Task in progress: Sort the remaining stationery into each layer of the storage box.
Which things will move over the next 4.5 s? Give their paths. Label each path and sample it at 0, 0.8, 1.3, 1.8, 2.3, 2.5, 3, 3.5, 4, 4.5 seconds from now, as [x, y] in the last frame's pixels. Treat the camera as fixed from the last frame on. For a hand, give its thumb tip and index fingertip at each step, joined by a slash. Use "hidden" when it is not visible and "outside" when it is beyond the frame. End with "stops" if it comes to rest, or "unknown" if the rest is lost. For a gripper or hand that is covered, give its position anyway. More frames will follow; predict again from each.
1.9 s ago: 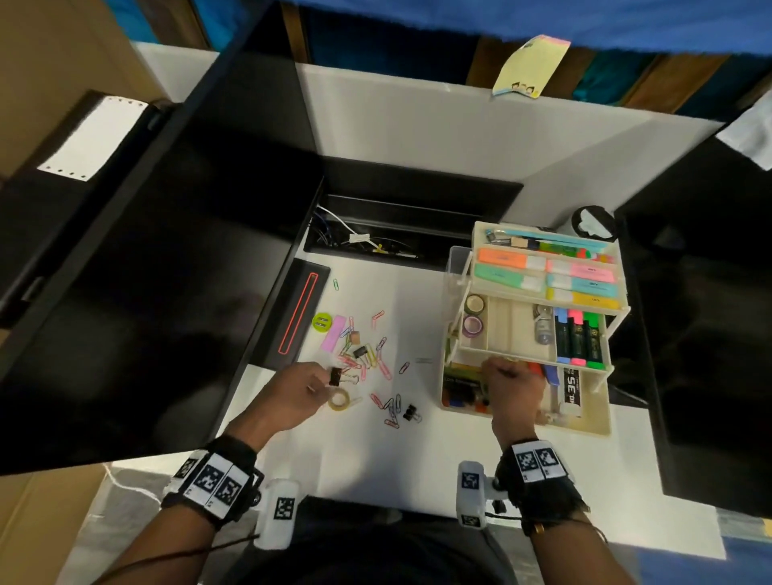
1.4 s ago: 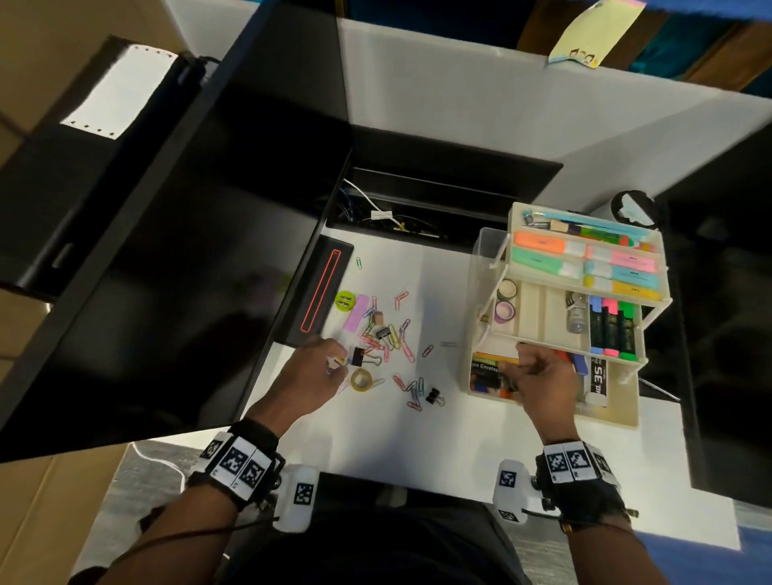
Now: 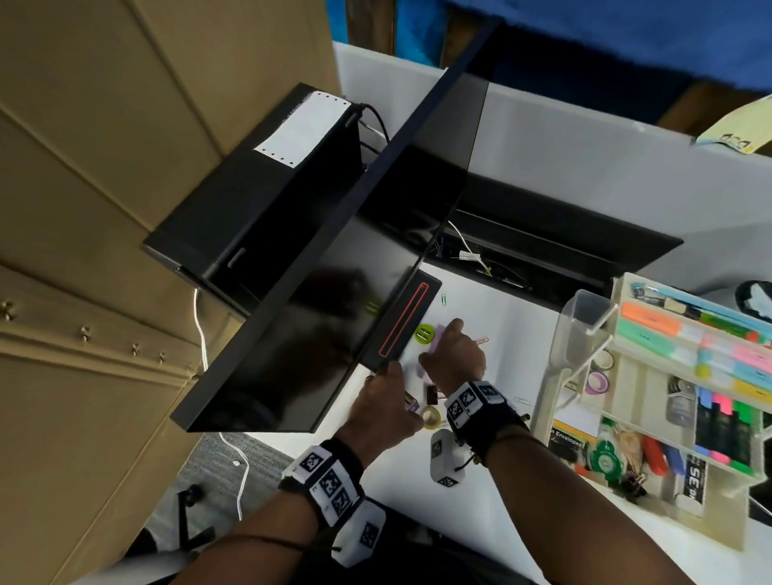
purple highlighter: [433, 346] [708, 379] outside outside [767, 391] [700, 366] [682, 340] [667, 358] [652, 352] [652, 352]
small clear staple box: [410, 402] [633, 402] hidden hidden hidden hidden [663, 384] stops
left hand: [419, 417]/[401, 379] [611, 432]/[625, 401] [649, 422]/[668, 396] [649, 410]/[651, 412] outside/[761, 414] [709, 375]/[707, 385] [668, 348]/[685, 342] [655, 344]/[654, 352] [467, 339]/[493, 312] [432, 351]/[444, 344]
right hand: [426, 358]/[449, 336] [666, 393]/[696, 406] outside outside outside [711, 406]/[717, 403] [669, 396]/[684, 362] [686, 410]/[711, 370] [622, 401]/[625, 373] [481, 396]/[478, 373]

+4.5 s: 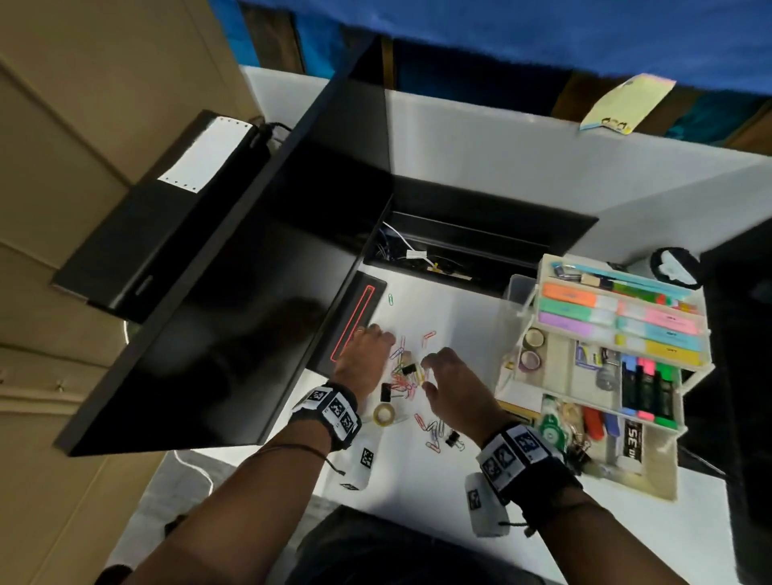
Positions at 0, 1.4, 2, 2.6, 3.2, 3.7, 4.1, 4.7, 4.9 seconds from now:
round lime-green sharpener: hidden [451, 350] [598, 381] [592, 378] stops
black binder clip: [409, 369] [409, 369] [409, 369] [409, 369] [409, 369] [409, 369] [409, 369] [415, 388] [420, 385]
small beige eraser: [407, 358] [542, 360] [641, 406] [609, 396] stops
left hand: [379, 351]/[392, 343] [457, 362]/[463, 339] [597, 393]/[611, 375] [579, 388]/[583, 382] [491, 363]/[499, 351] [498, 389]/[509, 376] [389, 376]/[394, 366] [366, 413]/[393, 390] [383, 404]/[395, 390]
right hand: [426, 388]/[423, 366] [537, 372]/[543, 356] [633, 407]/[648, 413] [609, 405]/[615, 399] [608, 399]/[603, 393] [617, 394]/[615, 392] [466, 398]/[458, 389] [417, 391]/[415, 393] [422, 394]/[417, 395]

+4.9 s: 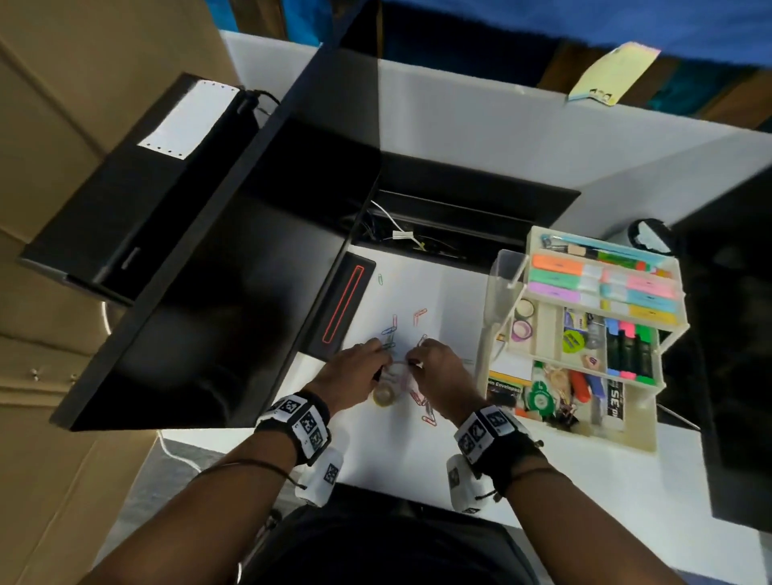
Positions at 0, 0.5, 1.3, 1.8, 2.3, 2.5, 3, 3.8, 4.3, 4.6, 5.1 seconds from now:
yellowish tape roll: [382, 394] [382, 394] [382, 394] [382, 394] [407, 384] [419, 379] [450, 366] [531, 342] [522, 341] stops
black binder clip: [378, 374] [437, 362] [549, 412] hidden hidden hidden hidden hidden hidden hidden hidden
black binder clip: [413, 361] [539, 389] hidden hidden hidden hidden hidden hidden hidden hidden hidden
black binder clip: [449, 411] [449, 411] [448, 411] [447, 411] [460, 403] [465, 400] [479, 391] hidden hidden hidden hidden
left hand: [377, 382]/[388, 367] [444, 376]/[444, 361] [566, 424]/[557, 421] [419, 373]/[431, 367] [381, 422]/[387, 402] [387, 403]/[386, 399] [454, 383]/[455, 366] [529, 342]/[521, 346] [516, 341]/[519, 343] [517, 346]/[520, 345] [369, 360]/[385, 363]
right hand: [415, 369]/[410, 370] [545, 398]/[535, 393] [601, 417]/[590, 415] [462, 411]/[455, 403] [459, 448]/[455, 419] [456, 447]/[454, 424] [482, 401]/[484, 398] [569, 419]/[562, 418] [574, 408]/[569, 408] [553, 390]/[548, 392] [432, 379]/[426, 376]

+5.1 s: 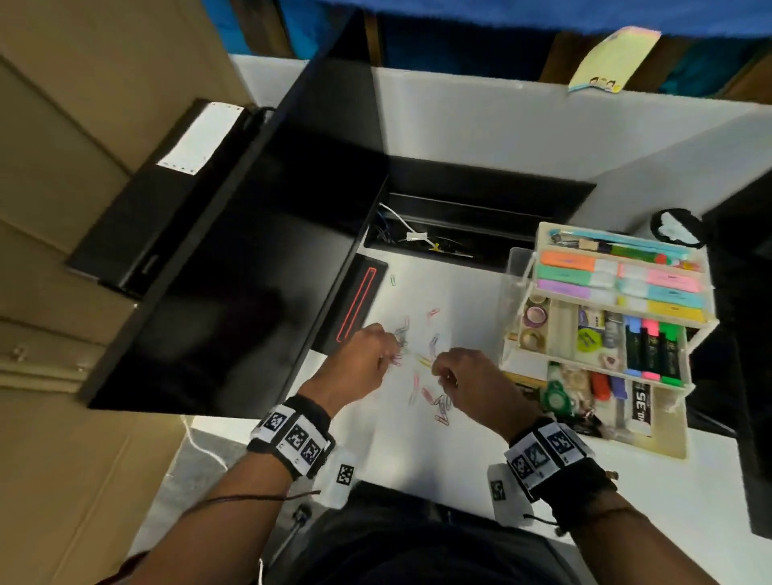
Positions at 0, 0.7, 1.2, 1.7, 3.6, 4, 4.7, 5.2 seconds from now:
left hand: [380, 358]/[395, 361] [384, 382]/[382, 374] [427, 330]/[428, 317] [508, 346]/[518, 330] [437, 345]/[422, 306] [402, 366]/[411, 329] [380, 388]/[382, 367] [392, 378]/[414, 342]
right hand: [442, 378]/[436, 375] [395, 373]/[397, 372] [424, 313]/[430, 317] [576, 341]/[578, 337] [437, 385]/[457, 361] [436, 352]/[432, 316] [460, 417]/[458, 405] [443, 370]/[442, 366]

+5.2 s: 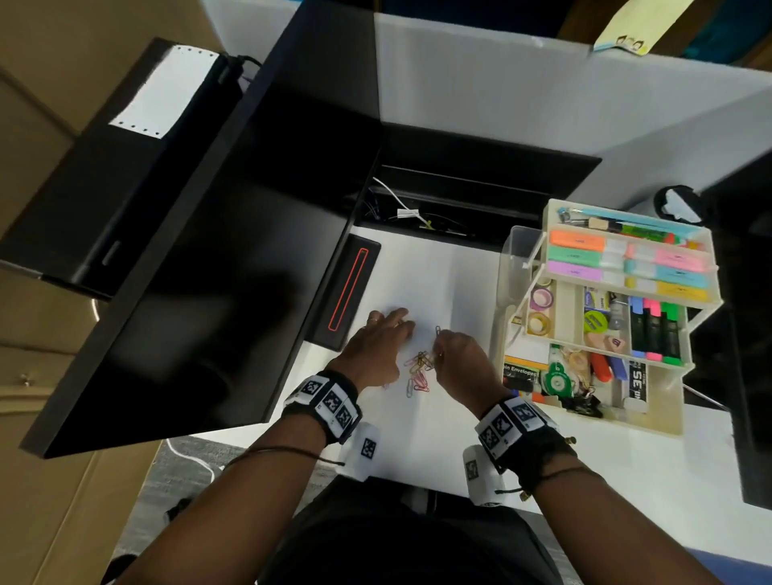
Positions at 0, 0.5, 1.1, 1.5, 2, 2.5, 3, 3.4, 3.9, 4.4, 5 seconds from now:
bunch of coloured paper clips: [420, 368] [414, 353] [417, 346] [492, 327] [567, 312] [577, 323] [566, 317] stops
left hand: [389, 368]/[411, 328] [392, 356]/[399, 360] [400, 342]/[403, 346] [491, 332]/[495, 335] [568, 318]/[574, 314] [585, 312]/[581, 313] [475, 313]/[491, 319] [377, 404]/[367, 387] [403, 372]/[395, 350] [397, 360]/[398, 362] [385, 376]/[383, 344]
right hand: [441, 357]/[440, 353] [419, 367]/[422, 360] [436, 350]/[439, 359] [556, 321]/[553, 329] [571, 323]/[573, 336] [599, 338]/[594, 340] [545, 335]/[541, 336] [453, 384]/[467, 359] [433, 374]/[429, 364] [419, 375]/[419, 355] [418, 366]/[412, 361]

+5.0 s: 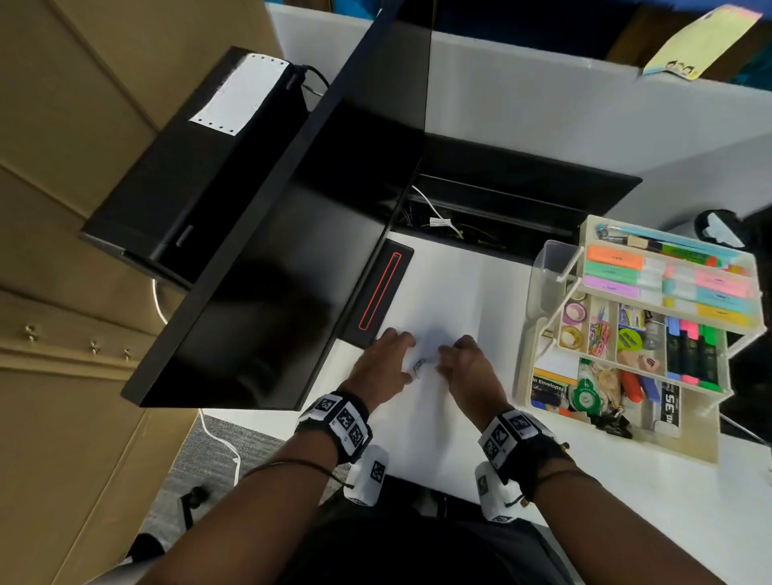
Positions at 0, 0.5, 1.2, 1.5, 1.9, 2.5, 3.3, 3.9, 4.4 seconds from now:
left hand: [412, 377]/[412, 346] [423, 353]/[422, 360] [441, 354]/[431, 356] [573, 337]/[561, 349] [611, 327]/[598, 344] [498, 320]/[500, 321] [442, 362]/[441, 366] [409, 350]/[414, 349] [420, 358]/[423, 357]
right hand: [445, 370]/[440, 365] [454, 351]/[452, 356] [555, 348]/[551, 344] [642, 344]/[633, 357] [635, 336]/[631, 354] [610, 350]/[606, 350] [468, 371]/[460, 367] [456, 364]/[455, 369] [463, 384]/[461, 373]

